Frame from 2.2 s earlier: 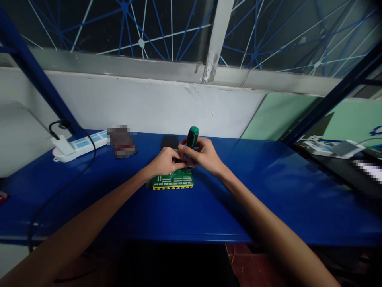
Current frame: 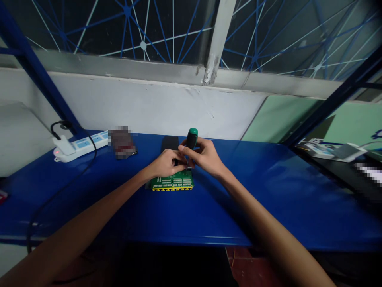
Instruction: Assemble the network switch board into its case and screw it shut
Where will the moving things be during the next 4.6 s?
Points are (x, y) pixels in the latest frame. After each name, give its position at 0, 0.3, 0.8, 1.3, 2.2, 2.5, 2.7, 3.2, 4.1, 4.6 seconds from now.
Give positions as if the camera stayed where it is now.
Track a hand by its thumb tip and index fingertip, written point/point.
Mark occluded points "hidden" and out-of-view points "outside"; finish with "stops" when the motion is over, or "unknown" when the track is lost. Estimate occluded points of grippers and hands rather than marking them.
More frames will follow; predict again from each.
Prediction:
green and black screwdriver: (191, 143) (192, 144) (192, 143) (192, 143) (193, 142) (195, 141) (196, 140) stops
left hand: (188, 167)/(189, 168) (189, 168)/(187, 169) (187, 167)/(190, 168) (189, 168)/(188, 168) (189, 166)/(189, 167) (187, 166)/(188, 166) (187, 172)/(187, 168) (176, 161)/(177, 160) (168, 157)/(171, 158) (174, 162)/(176, 160)
right hand: (180, 147)/(183, 151) (180, 147)/(182, 149) (180, 147)/(182, 149) (180, 147)/(182, 149) (181, 146)/(184, 148) (184, 143)/(186, 146) (185, 142)/(187, 145) (189, 137)/(192, 141) (189, 136)/(193, 143) (187, 138)/(190, 144)

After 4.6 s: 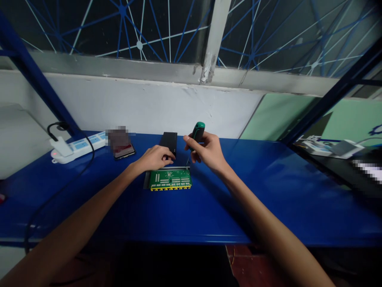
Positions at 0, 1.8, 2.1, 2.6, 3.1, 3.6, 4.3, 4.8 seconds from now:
green and black screwdriver: (195, 138) (180, 152) (180, 152) (180, 153) (182, 154) (177, 152) stops
left hand: (172, 162)/(175, 160) (172, 172)/(168, 169) (171, 170)/(171, 170) (176, 180)/(176, 180) (178, 182)/(176, 178) (177, 179)/(177, 176) (171, 177)/(171, 169) (165, 172)/(164, 172)
right hand: (184, 137)/(188, 143) (167, 162)/(175, 163) (169, 161)/(181, 163) (171, 165)/(181, 162) (168, 161)/(178, 161) (167, 162)/(183, 161) (171, 159)/(177, 158) (171, 160)/(181, 154)

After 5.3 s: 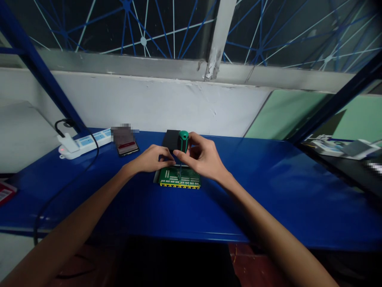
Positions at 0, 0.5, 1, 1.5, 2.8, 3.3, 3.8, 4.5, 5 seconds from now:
left hand: (175, 163)/(172, 165) (181, 172)/(181, 173) (179, 172)/(179, 165) (174, 165)/(173, 166) (183, 168)/(182, 169) (183, 170)/(180, 172) (184, 170)/(181, 172) (183, 173)/(183, 173) (183, 173)/(181, 175)
right hand: (177, 153)/(184, 149) (179, 154)/(185, 149) (176, 155)/(177, 143) stops

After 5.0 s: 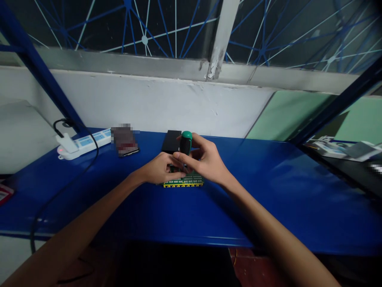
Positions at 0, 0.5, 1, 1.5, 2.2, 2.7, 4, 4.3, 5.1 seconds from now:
green and black screwdriver: (185, 147) (188, 148) (189, 150) (189, 150) (191, 146) (191, 147) (198, 141) (198, 140) (191, 145)
green switch circuit board in metal tray: (181, 176) (182, 176) (182, 177) (182, 176) (181, 176) (181, 176) (180, 175) (180, 176) (193, 183)
left hand: (185, 175)/(183, 178) (184, 176)/(181, 179) (183, 177)/(182, 179) (183, 178)/(182, 179) (184, 175)/(184, 174) (178, 173)/(181, 177) (171, 159)/(173, 159) (168, 166)/(169, 167) (179, 173)/(181, 172)
right hand: (176, 155)/(178, 144) (176, 154)/(179, 144) (176, 157)/(177, 147) (175, 157)/(176, 148) (179, 150)/(180, 145) (179, 151)/(180, 146) (186, 140)/(189, 140) (185, 141)/(188, 141) (180, 147)/(185, 149)

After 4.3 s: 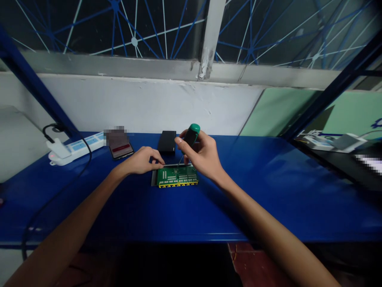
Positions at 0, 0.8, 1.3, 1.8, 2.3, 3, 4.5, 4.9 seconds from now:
green and black screwdriver: (190, 140) (183, 145) (182, 145) (174, 147) stops
green switch circuit board in metal tray: (176, 175) (189, 182) stops
left hand: (163, 166)/(165, 167) (175, 172)/(176, 172) (174, 170)/(176, 170) (175, 171)/(177, 171) (178, 171)/(178, 168) (177, 172)/(176, 172) (176, 170)/(178, 169) (177, 170)/(177, 168)
right hand: (177, 140)/(181, 141) (172, 146)/(179, 148) (170, 147)/(177, 150) (170, 153)/(172, 144) (167, 156)/(169, 152) (168, 153)/(170, 147) (168, 152)/(173, 150) (168, 153)/(173, 153)

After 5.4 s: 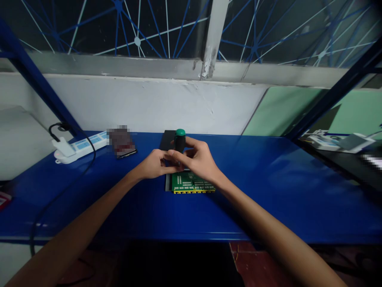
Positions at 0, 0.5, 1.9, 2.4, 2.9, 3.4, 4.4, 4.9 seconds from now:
right hand: (171, 154)/(173, 149) (170, 154)/(174, 152) (176, 145)/(177, 142) (175, 145)/(176, 144) (175, 146)/(176, 145) (171, 149)/(174, 147) (175, 145)/(178, 145) (173, 147)/(176, 146)

